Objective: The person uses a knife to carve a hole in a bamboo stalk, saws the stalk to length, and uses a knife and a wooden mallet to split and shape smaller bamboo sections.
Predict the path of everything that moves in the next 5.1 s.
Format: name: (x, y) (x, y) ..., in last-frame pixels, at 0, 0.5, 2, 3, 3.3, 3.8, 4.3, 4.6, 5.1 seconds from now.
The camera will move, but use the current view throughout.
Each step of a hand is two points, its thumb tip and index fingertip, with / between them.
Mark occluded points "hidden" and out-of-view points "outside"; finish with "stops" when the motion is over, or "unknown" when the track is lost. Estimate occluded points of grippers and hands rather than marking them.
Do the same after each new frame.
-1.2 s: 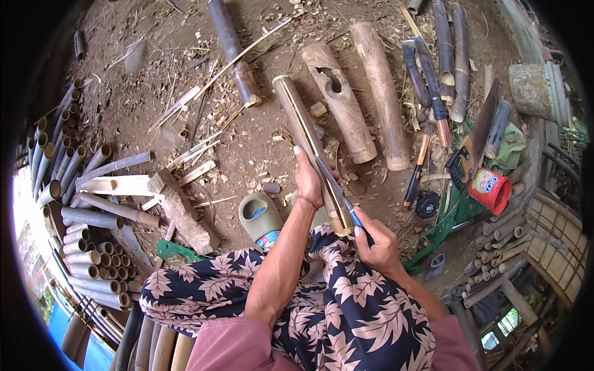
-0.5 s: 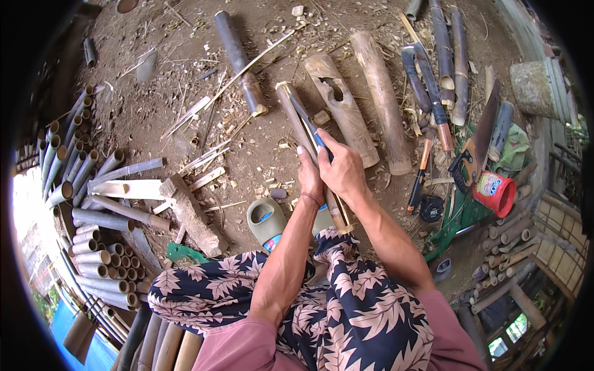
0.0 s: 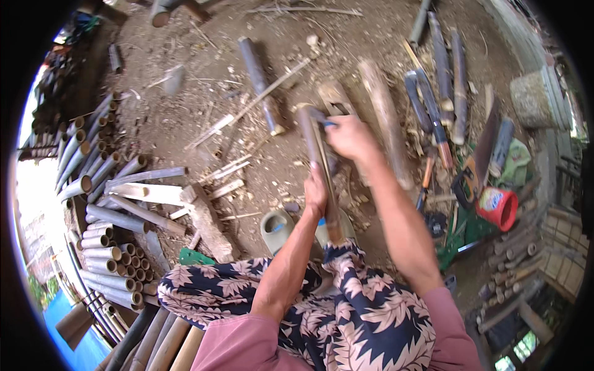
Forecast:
slotted bamboo tube: (319, 169) (202, 124) (225, 105) stops
blue-handled knife: (327, 122) (396, 214) hidden (383, 221) stops
dark bamboo section with pale end: (260, 85) (260, 85) (260, 85) (299, 164) (310, 153) (302, 159) stops
machete: (432, 115) (432, 115) (432, 115) (435, 117) (428, 120) (288, 89) (282, 158) stops
wooden log mallet: (387, 122) (387, 122) (387, 122) (387, 122) (387, 122) (391, 118) (429, 130) (420, 140) (409, 148)
thin bamboo strip: (269, 89) (269, 89) (336, 124) (305, 148) stops
left hand: (315, 162)/(329, 177) (213, 122)/(196, 125) (321, 166)/(319, 160) (312, 168)/(302, 146) (316, 162)/(307, 141) (287, 135)/(277, 136) (261, 181)/(239, 187) stops
right hand: (336, 129)/(336, 127) (396, 221)/(401, 203) (363, 175)/(369, 162) (439, 152)/(449, 143) (421, 171)/(425, 167) (390, 141)/(415, 126) (414, 183)/(411, 160) (413, 196)/(409, 171) (398, 204)/(402, 177)

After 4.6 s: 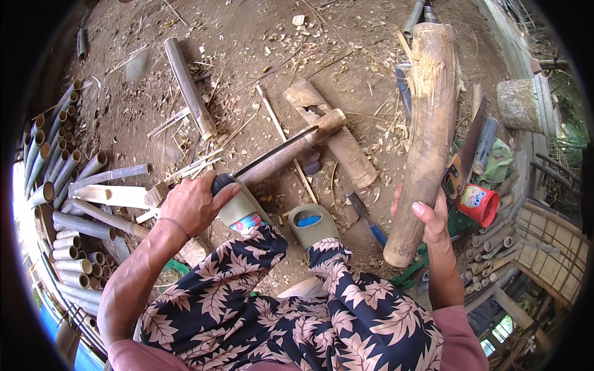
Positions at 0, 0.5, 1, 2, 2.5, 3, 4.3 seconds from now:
dark bamboo section with pale end: (290, 150) (290, 150) (290, 150) (290, 150) (290, 150) (290, 150) (234, 82)
machete: (263, 159) (262, 158) (258, 159) (251, 160) (251, 166) (252, 158) (226, 190)
wooden log mallet: (425, 144) (409, 150) (359, 175) (347, 163) (417, 147) (346, 167) (230, 165)
left hand: (235, 188)/(209, 193) (236, 186)/(208, 193) (235, 184)/(207, 189) (244, 181)/(208, 191) (246, 185)/(209, 195) (255, 176)/(218, 181) (242, 214)/(231, 218)
right hand: (416, 206)/(408, 175) (397, 213)/(398, 179) (368, 216)/(378, 179) (367, 209)/(384, 172) (378, 197)/(410, 165) (366, 211)/(386, 173) (266, 216)/(269, 129)

